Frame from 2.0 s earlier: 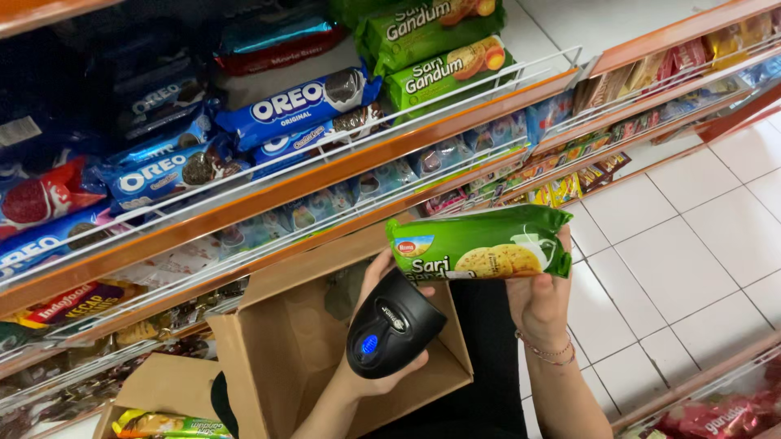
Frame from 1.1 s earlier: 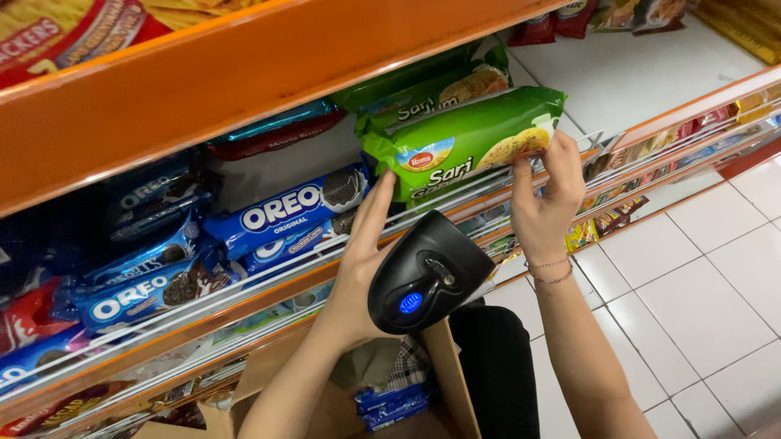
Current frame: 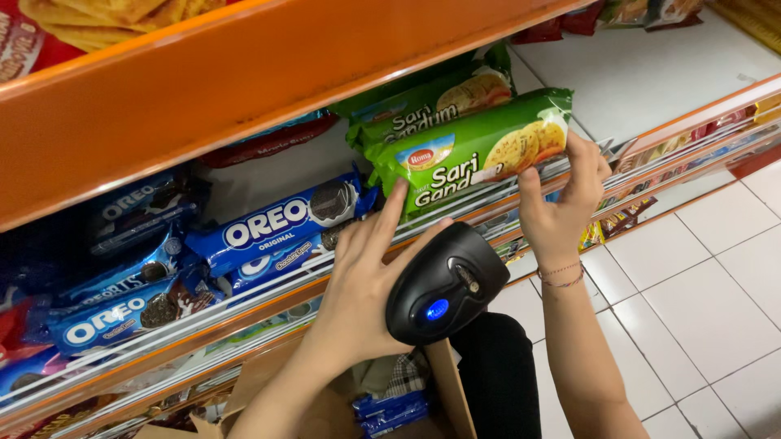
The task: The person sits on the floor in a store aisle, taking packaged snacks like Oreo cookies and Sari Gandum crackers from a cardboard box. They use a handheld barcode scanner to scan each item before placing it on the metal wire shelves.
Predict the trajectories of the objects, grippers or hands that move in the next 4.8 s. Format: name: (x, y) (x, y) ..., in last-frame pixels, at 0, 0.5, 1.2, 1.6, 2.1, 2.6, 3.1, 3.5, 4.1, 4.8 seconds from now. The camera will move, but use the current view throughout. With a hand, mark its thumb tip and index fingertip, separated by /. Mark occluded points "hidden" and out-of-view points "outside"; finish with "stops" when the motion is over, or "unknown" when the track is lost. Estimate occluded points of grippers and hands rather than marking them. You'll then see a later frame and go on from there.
black barcode scanner: (444, 285) (445, 280) (440, 278) (448, 290) (456, 311) outside outside outside outside outside
green Sari Gandum pack: (473, 151) (483, 140) (452, 131) (448, 117) (415, 99) stops
blue and purple Oreo Ice Cream pack: (389, 406) (389, 406) (389, 406) (389, 406) (389, 406) (389, 406) (389, 406) (404, 390) (408, 379) outside
left hand: (435, 326)/(450, 221) (451, 329)/(441, 222) (435, 318)/(431, 223) (446, 336)/(444, 227) (461, 325)/(462, 237) outside/(412, 408) outside outside outside outside
right hand: (523, 163)/(553, 131) (535, 147)/(570, 126) (493, 158)/(508, 168) (488, 169)/(519, 166) (493, 188)/(518, 188) (495, 338)/(511, 333) (389, 438)/(378, 424) (412, 392)/(408, 379) (408, 380)/(399, 368) outside

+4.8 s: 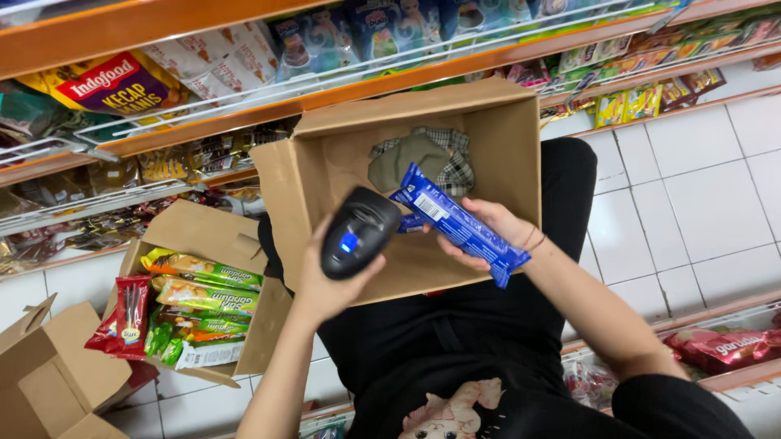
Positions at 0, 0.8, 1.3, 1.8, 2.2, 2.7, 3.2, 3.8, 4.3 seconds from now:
black barcode scanner: (359, 232) (436, 272) (429, 272) (413, 238) (421, 233) (388, 193) (382, 102) outside outside
blue and purple Oreo Ice Cream pack: (461, 226) (491, 231) (496, 222) (500, 199) (528, 169) (489, 114) outside outside outside
left hand: (380, 258)/(361, 230) (432, 308)/(427, 272) (429, 305)/(424, 278) (439, 273)/(424, 241) (450, 267)/(426, 194) (438, 214)/(387, 127) (427, 111)/(413, 46) (450, 16)/outside (457, 5)/outside
right hand: (464, 198)/(426, 230) (500, 209)/(458, 234) (514, 210)/(476, 224) (516, 193)/(487, 184) (522, 193)/(589, 138) (562, 149)/(582, 105) outside outside outside

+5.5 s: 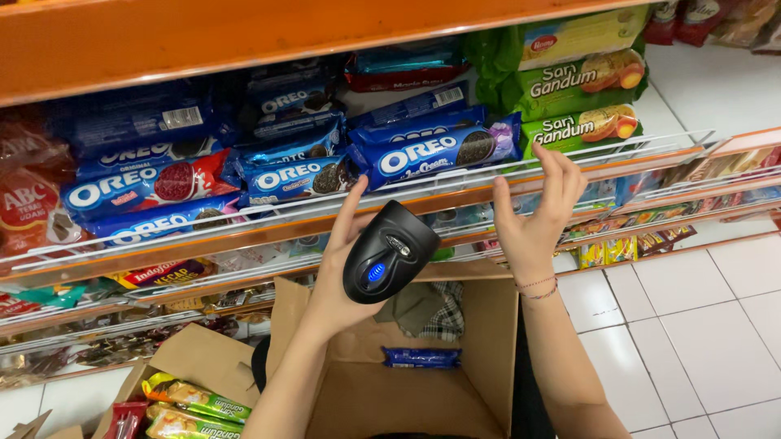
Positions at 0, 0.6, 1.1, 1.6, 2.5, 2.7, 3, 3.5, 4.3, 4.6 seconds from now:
black barcode scanner: (388, 252) (335, 395) (315, 396) (309, 387) (347, 361) (389, 350) (430, 353) (389, 379) stops
blue Oreo pack: (421, 357) (421, 357) (421, 357) (404, 346) (423, 335) (463, 326) (501, 331) (508, 338) (487, 341) (467, 342)
olive green cloth: (412, 307) (412, 307) (412, 307) (412, 307) (412, 307) (412, 307) (412, 307) (402, 287) (434, 322) (442, 396)
left hand: (405, 274)/(404, 240) (385, 382)/(382, 350) (363, 378)/(347, 343) (359, 375)/(338, 337) (373, 355)/(360, 330) (391, 357)/(380, 321) (404, 370)/(415, 323) (403, 334)/(408, 306) (413, 315)/(415, 301) (435, 405)/(437, 368)
right hand: (498, 179)/(534, 147) (455, 289)/(464, 266) (404, 340)/(397, 321) (416, 346)/(412, 343) (414, 348)/(412, 321) (449, 343)/(444, 317) (489, 337)/(484, 310) (500, 341)/(491, 317) (504, 323)/(470, 317) (482, 330)/(456, 323)

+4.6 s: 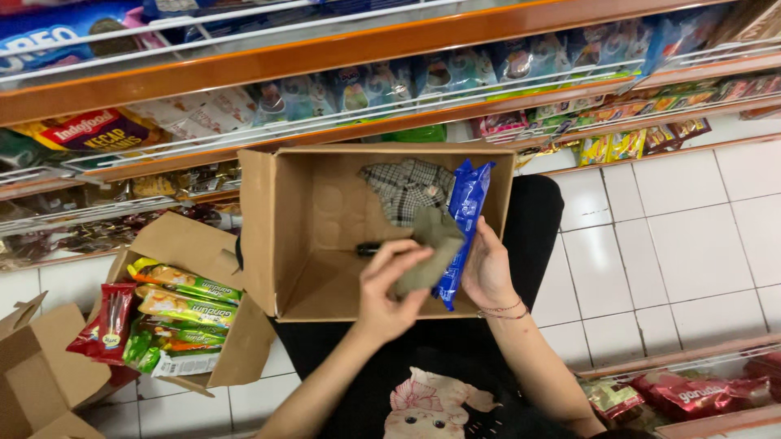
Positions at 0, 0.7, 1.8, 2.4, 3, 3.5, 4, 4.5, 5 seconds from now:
blue Oreo pack: (463, 232) (329, 307) (330, 284) (363, 324) (450, 245) (522, 224) (526, 220) (537, 228) (473, 216)
olive green cloth: (430, 250) (349, 283) (356, 300) (327, 264) (423, 289) (357, 242) (347, 215) stops
checkered cloth: (406, 188) (406, 188) (406, 188) (406, 188) (406, 188) (406, 188) (415, 182) (423, 206) (469, 295)
left hand: (425, 288)/(427, 249) (359, 294)/(348, 252) (383, 315)/(376, 289) (358, 277)/(336, 242) (441, 322)/(456, 304) (388, 241)/(393, 225) (430, 222)/(435, 173) (406, 207)/(424, 189) (463, 349)/(465, 273)
right hand: (479, 218)/(451, 212) (393, 279)/(387, 244) (391, 252)/(375, 238) (420, 265)/(397, 258) (506, 237)/(461, 211) (542, 228)/(522, 217) (538, 233)/(498, 235) (541, 251)/(524, 230) (473, 267)/(467, 230)

